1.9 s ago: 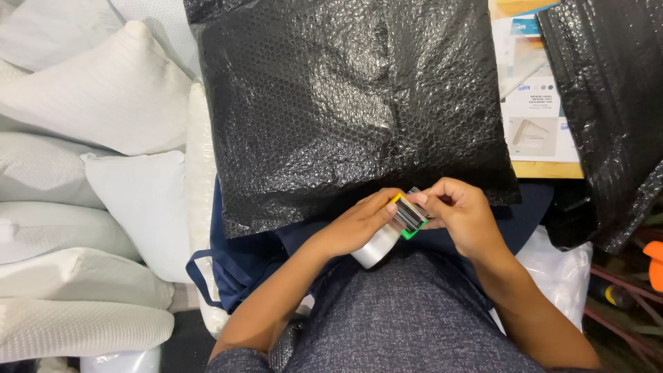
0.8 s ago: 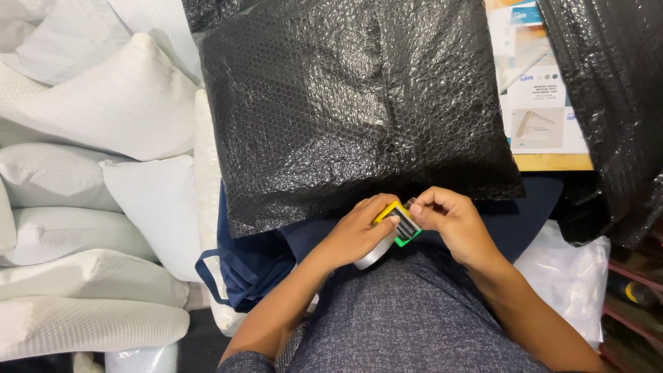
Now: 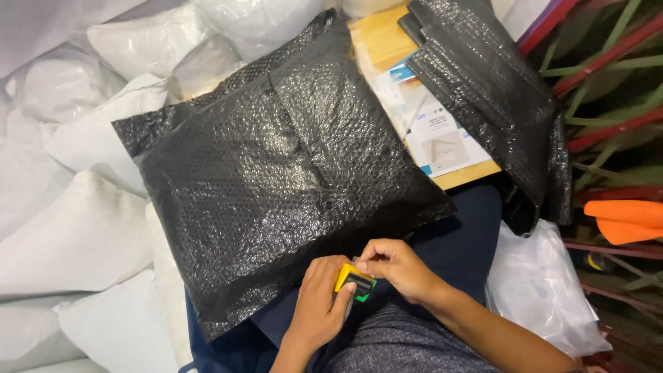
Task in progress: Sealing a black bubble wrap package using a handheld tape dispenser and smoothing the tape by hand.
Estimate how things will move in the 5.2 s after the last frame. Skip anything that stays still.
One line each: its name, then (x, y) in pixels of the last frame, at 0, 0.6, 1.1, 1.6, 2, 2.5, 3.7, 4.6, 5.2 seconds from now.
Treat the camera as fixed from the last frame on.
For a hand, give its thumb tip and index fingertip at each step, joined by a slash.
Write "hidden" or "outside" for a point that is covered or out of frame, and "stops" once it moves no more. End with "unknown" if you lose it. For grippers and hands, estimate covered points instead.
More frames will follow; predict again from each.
handheld tape dispenser with clear tape roll: (349, 287) (352, 290) (356, 292) (350, 250) (322, 245) (392, 231) (459, 149) stops
black bubble wrap package: (288, 176) (288, 176) (288, 176) (288, 176) (288, 176) (288, 176) (288, 176) (276, 185) (271, 182)
small piece of clear tape: hidden hidden hidden (364, 202) (372, 218) hidden (390, 153) (313, 159) (299, 142)
left hand: (353, 282)/(355, 269) (355, 290)/(352, 276) (361, 297)/(352, 274) (364, 266)/(355, 229) (290, 236)/(309, 208) (349, 211)/(367, 177) (279, 219)/(254, 200) (297, 215)/(270, 192) (270, 192)/(241, 170)
right hand: (356, 266)/(363, 269) (351, 271)/(361, 273) (358, 271)/(368, 276) (362, 193)/(368, 193) (380, 229)/(375, 224) (408, 233)/(398, 225) (399, 157)/(389, 150) (322, 166)/(312, 150) (311, 145)/(299, 132)

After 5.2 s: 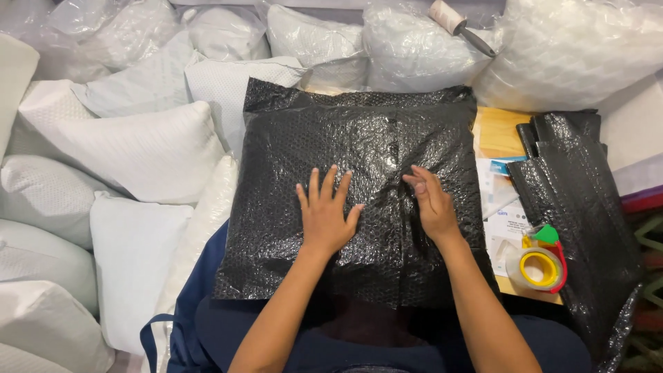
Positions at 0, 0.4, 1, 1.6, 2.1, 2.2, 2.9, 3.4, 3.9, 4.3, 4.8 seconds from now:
small piece of clear tape: (408, 177) (403, 179) (417, 173) (391, 217) (372, 258) (374, 264) (379, 257) (374, 261) (440, 188) (414, 190) (419, 190)
left hand: (362, 205)/(349, 173) (384, 206)/(372, 175) (389, 204)/(372, 173) (392, 222)/(387, 216) (369, 242)/(361, 218) (370, 251)/(360, 221) (377, 260)/(379, 248) (374, 259)/(375, 254) (337, 217)/(324, 184) (360, 219)/(343, 188) (378, 216)/(365, 183)
right hand: (419, 185)/(412, 170) (410, 186)/(404, 169) (435, 175)/(425, 163) (391, 223)/(390, 191) (403, 238)/(371, 251) (398, 240)/(371, 259) (380, 255)/(379, 254) (373, 268)/(373, 265) (424, 210)/(442, 198) (403, 219)/(412, 198) (406, 215)/(418, 198)

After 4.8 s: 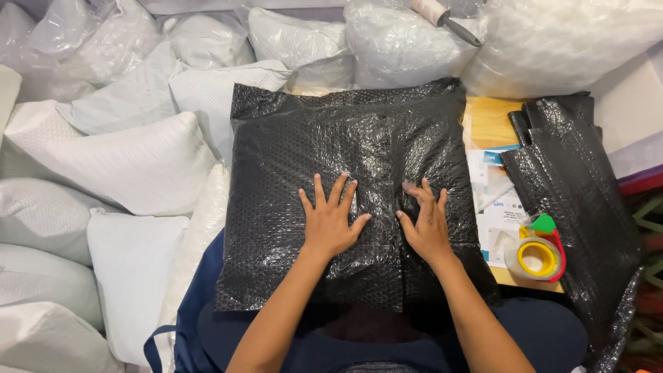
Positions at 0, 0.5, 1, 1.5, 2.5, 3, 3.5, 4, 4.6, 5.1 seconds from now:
black bubble wrap package: (351, 198) (351, 202) (351, 198) (350, 199) (345, 202) (340, 198) stops
small piece of clear tape: (409, 188) (409, 180) (379, 172) (403, 164) (400, 162) (409, 153) (413, 155) (414, 155) (412, 154) (404, 159)
left hand: (369, 217)/(354, 184) (368, 211)/(359, 183) (343, 191)/(348, 172) (368, 203)/(368, 185) (377, 200)/(370, 161) (384, 194)/(383, 161) (385, 188)/(379, 162) (375, 179)/(376, 153) (386, 184)/(380, 154) (387, 185)/(379, 154)
right hand: (398, 213)/(409, 195) (398, 208)/(411, 189) (379, 202)/(383, 176) (407, 182)/(424, 158) (393, 188)/(403, 157) (402, 172)/(414, 153) (401, 176)/(418, 154) (395, 179)/(414, 154) (402, 173)/(416, 153) (403, 176)/(406, 156)

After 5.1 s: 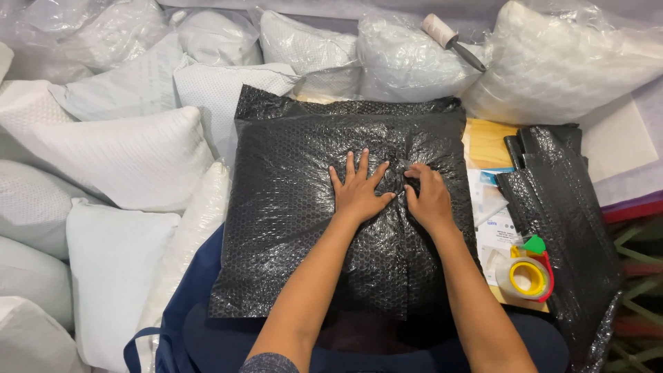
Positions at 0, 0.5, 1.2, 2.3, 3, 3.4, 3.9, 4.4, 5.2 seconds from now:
small piece of clear tape: (409, 171) (404, 169) (406, 167) (400, 172) (395, 171) (394, 173) hidden hidden hidden
right hand: (407, 188)/(412, 169) (405, 189)/(412, 169) (405, 191)/(415, 161) (402, 174)/(401, 176) (395, 176)/(401, 181) (393, 178)/(405, 185) (385, 196)/(390, 173) (387, 201)/(395, 177) (384, 206)/(393, 178)

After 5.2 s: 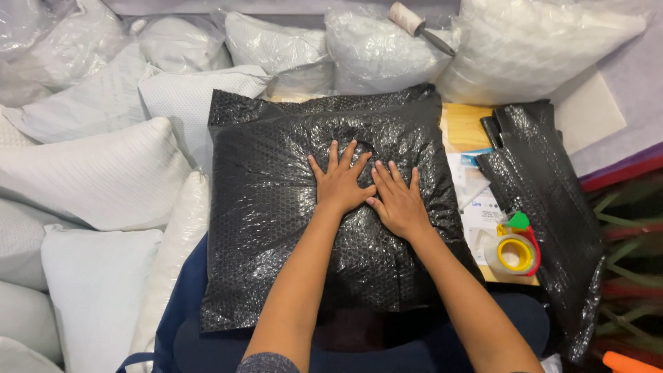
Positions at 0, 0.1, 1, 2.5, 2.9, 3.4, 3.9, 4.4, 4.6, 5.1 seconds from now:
black bubble wrap package: (331, 207) (333, 207) (338, 201) (330, 194) (332, 194) (334, 194) (335, 190) (336, 194) stops
left hand: (380, 187)/(369, 155) (380, 187)/(369, 155) (342, 223)/(326, 195) (228, 294)/(211, 285) (232, 288)/(208, 276) (235, 286)/(214, 270) (220, 285)/(201, 279) (211, 301)/(191, 296) (225, 311)/(186, 296) (298, 307)/(317, 296)
right hand: (366, 200)/(372, 172) (365, 200)/(372, 171) (364, 196)/(370, 169) (395, 281)/(406, 260) (420, 272)/(453, 249) (439, 267)/(469, 253) (441, 270)/(465, 261) (461, 288)/(479, 272) (451, 301)/(484, 282) (430, 284)/(428, 287)

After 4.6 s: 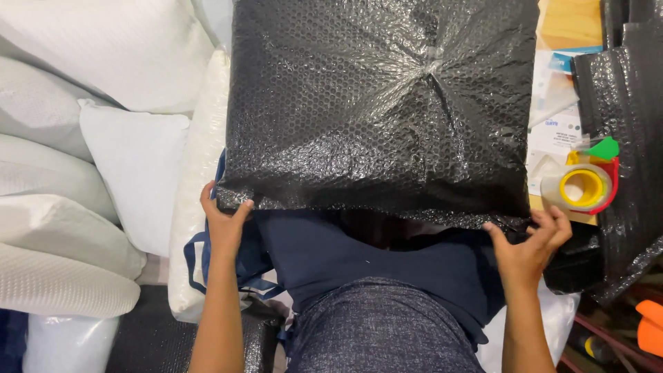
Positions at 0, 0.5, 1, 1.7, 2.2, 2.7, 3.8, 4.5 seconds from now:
handheld tape dispenser with clear tape roll: (582, 181) (582, 181) (582, 181) (582, 181) (578, 173) (571, 186) (410, 241) (415, 245)
left hand: (249, 202)/(211, 182) (322, 209)/(343, 201) (342, 209)/(343, 198) (354, 216)/(366, 204) (377, 211)/(387, 196) (408, 217)/(419, 200) (416, 249)/(411, 196) (424, 224)/(431, 215)
right hand: (488, 227)/(537, 212) (469, 206)/(466, 209) (472, 205)/(470, 204) (545, 211)/(554, 206) (598, 176)/(613, 163) (588, 200)/(617, 189) (432, 217)/(436, 220) (439, 227)/(442, 232)

